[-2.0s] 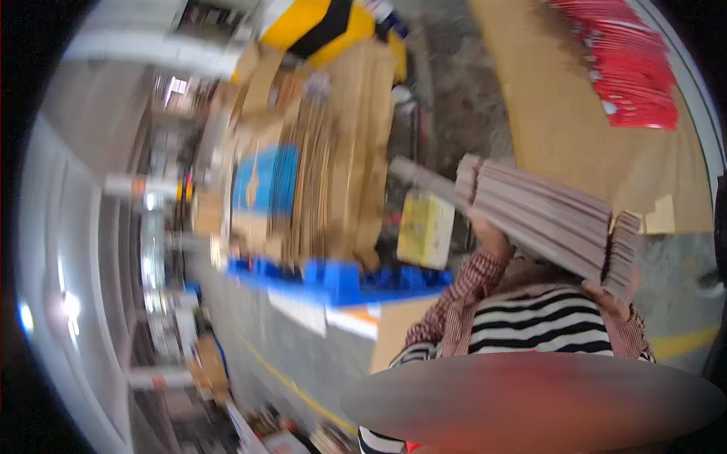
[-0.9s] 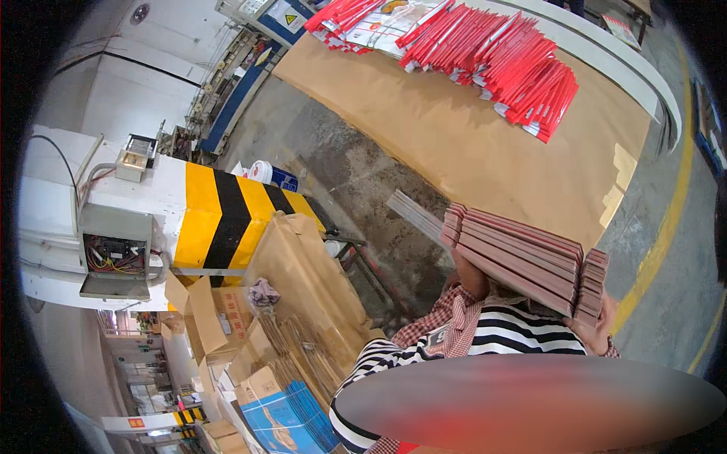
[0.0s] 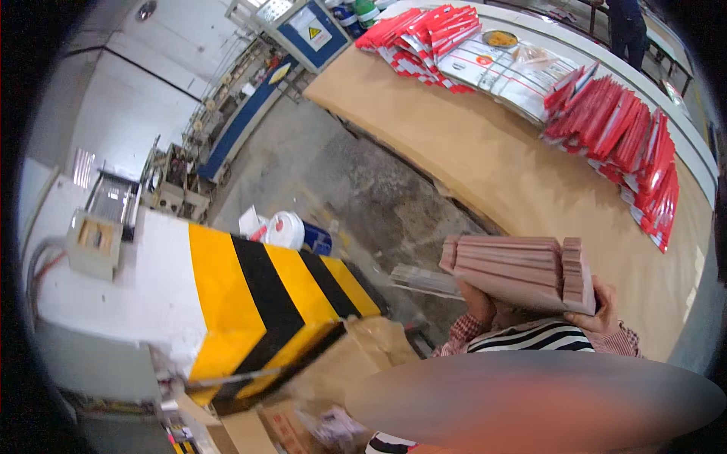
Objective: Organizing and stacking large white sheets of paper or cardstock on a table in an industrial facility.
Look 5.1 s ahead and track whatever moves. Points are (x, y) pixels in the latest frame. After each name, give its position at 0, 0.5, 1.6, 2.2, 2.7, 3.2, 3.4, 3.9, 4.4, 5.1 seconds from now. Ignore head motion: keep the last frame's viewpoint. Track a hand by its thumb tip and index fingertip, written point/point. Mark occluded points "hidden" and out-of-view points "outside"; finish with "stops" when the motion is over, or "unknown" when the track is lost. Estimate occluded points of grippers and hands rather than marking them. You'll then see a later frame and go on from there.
stack of white die-cut cardboard sheets: (500, 272) (360, 158) (318, 78) (341, 93) (364, 108) (362, 94) (349, 105) (348, 112) stops
right hand: (566, 318)/(574, 285) (419, 176)/(418, 150) (333, 81)/(343, 72) (375, 119)/(398, 121) (408, 142)/(417, 140) (414, 107)/(424, 110) (398, 93)/(412, 108) (392, 103)/(404, 121) (376, 95)/(389, 114) (386, 102)/(399, 110)

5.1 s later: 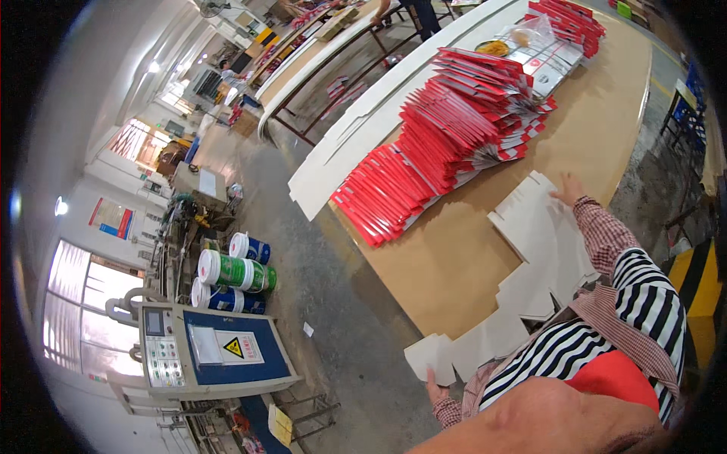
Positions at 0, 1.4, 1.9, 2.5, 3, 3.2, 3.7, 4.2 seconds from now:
stack of white die-cut cardboard sheets: (536, 278) (568, 229) (539, 278) (549, 268) (544, 269) (544, 269) (552, 261) (552, 263)
left hand: (428, 371)/(433, 366) (589, 299)/(564, 294) (445, 394)/(440, 373) (486, 357)/(460, 367) (464, 379)/(455, 372) (464, 363)/(450, 363) (498, 357)/(474, 362) (471, 359)/(455, 362)
right hand: (551, 199)/(561, 186) (551, 281)/(533, 268) (563, 279)/(543, 265) (569, 285)/(548, 274) (574, 282)/(552, 272) (574, 281)/(552, 271) (583, 269)/(561, 259) (584, 270)/(562, 259)

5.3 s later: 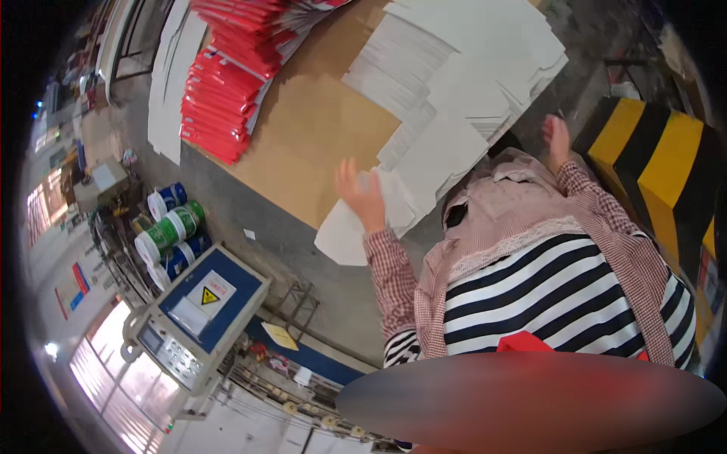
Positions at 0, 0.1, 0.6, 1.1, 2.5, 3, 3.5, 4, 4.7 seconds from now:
stack of white die-cut cardboard sheets: (445, 119) (445, 119) (442, 131) (436, 140) (415, 171) (424, 156) (421, 142) (439, 117) (436, 116)
left hand: (375, 172)/(353, 162) (395, 143)/(376, 127) (422, 122)/(406, 108) (340, 182)/(341, 183) (332, 198)/(337, 199) (337, 252)/(342, 244) (365, 267)/(364, 241) (379, 266)/(375, 230) (392, 237)/(397, 221)
right hand: (540, 119)/(541, 105) (555, 129)/(535, 129) (548, 99)/(514, 91) (496, 153)/(468, 156) (475, 176)/(440, 168) (461, 191)/(459, 172) (407, 168)/(389, 151) (478, 73)/(460, 53) (386, 60)/(368, 39)

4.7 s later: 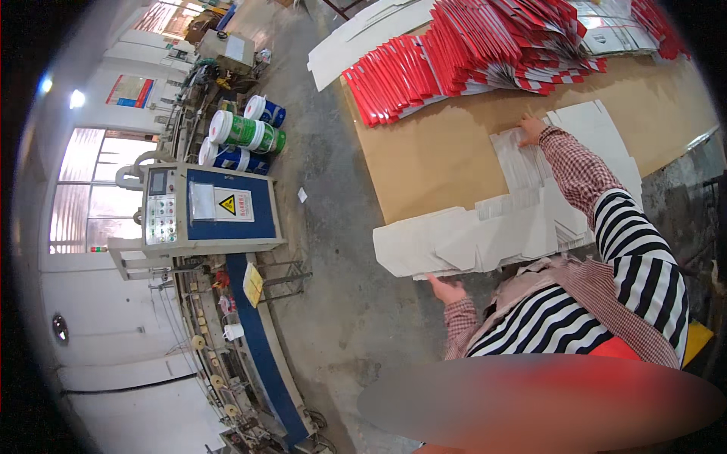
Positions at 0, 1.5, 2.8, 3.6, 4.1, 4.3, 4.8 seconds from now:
stack of white die-cut cardboard sheets: (528, 210) (524, 211) (504, 226) (493, 229) (498, 232) (500, 235) (530, 201)
left hand: (431, 272)/(442, 266) (448, 274)/(463, 270) (418, 268)/(421, 258) (399, 265)/(410, 253) stops
right hand: (522, 148)/(521, 126) (477, 162)/(471, 140) (439, 212)/(429, 189) (421, 225)/(423, 212) (416, 217)/(424, 212) (416, 216)/(424, 213) (415, 226)/(420, 217)

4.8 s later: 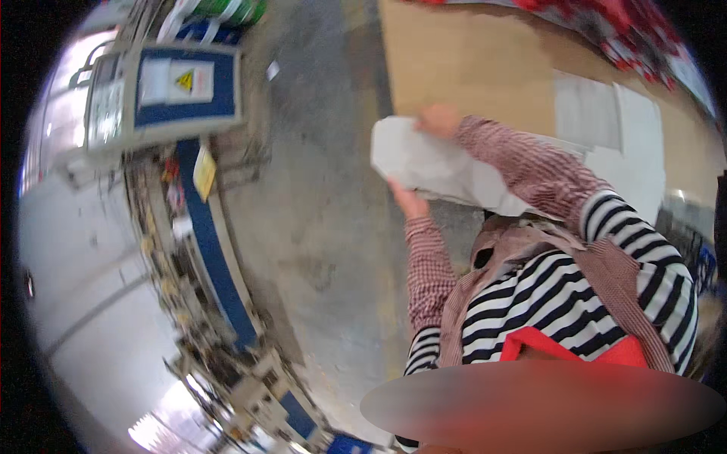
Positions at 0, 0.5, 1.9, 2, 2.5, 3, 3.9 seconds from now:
stack of white die-cut cardboard sheets: (562, 153) (563, 168) (575, 161) (578, 166) (572, 168) (574, 164) (574, 162)
left hand: (389, 177)/(400, 163) (390, 203)/(408, 179) (428, 186)/(424, 181) (431, 183)/(428, 180) (432, 183)/(431, 178) (435, 183)/(424, 178) (438, 196)/(430, 186)
right hand: (418, 130)/(425, 121) (590, 180)/(591, 159) (624, 147)/(627, 128) (624, 109)/(630, 89) (613, 100)/(614, 82) (621, 191)/(624, 163) (626, 181)/(631, 159)

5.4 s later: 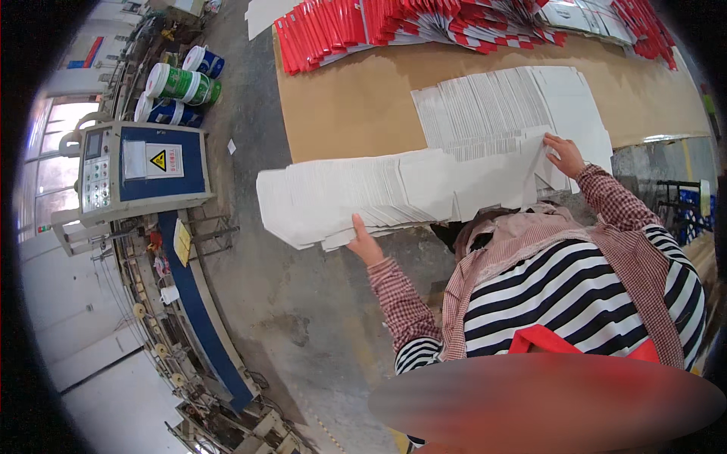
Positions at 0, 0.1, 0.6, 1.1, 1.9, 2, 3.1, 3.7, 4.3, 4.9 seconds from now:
stack of white die-cut cardboard sheets: (460, 161) (460, 161) (462, 160) (467, 162) (471, 158) (470, 159) (474, 157) (479, 158) stops
left hand: (351, 218)/(354, 216) (341, 226)/(347, 221) (336, 227)/(342, 219) (333, 231)/(339, 222) (343, 224)/(349, 227) (346, 222)/(353, 226) (353, 221)/(343, 225) (362, 214)/(360, 220) (361, 215)/(351, 216) (367, 217)/(352, 217)
right hand: (551, 157)/(547, 140) (548, 157)/(543, 138) (552, 158)/(547, 138) (555, 156)/(550, 137) (562, 159)/(557, 139) (562, 159)/(558, 139) (565, 158)/(563, 136) (566, 158)/(565, 136) stops

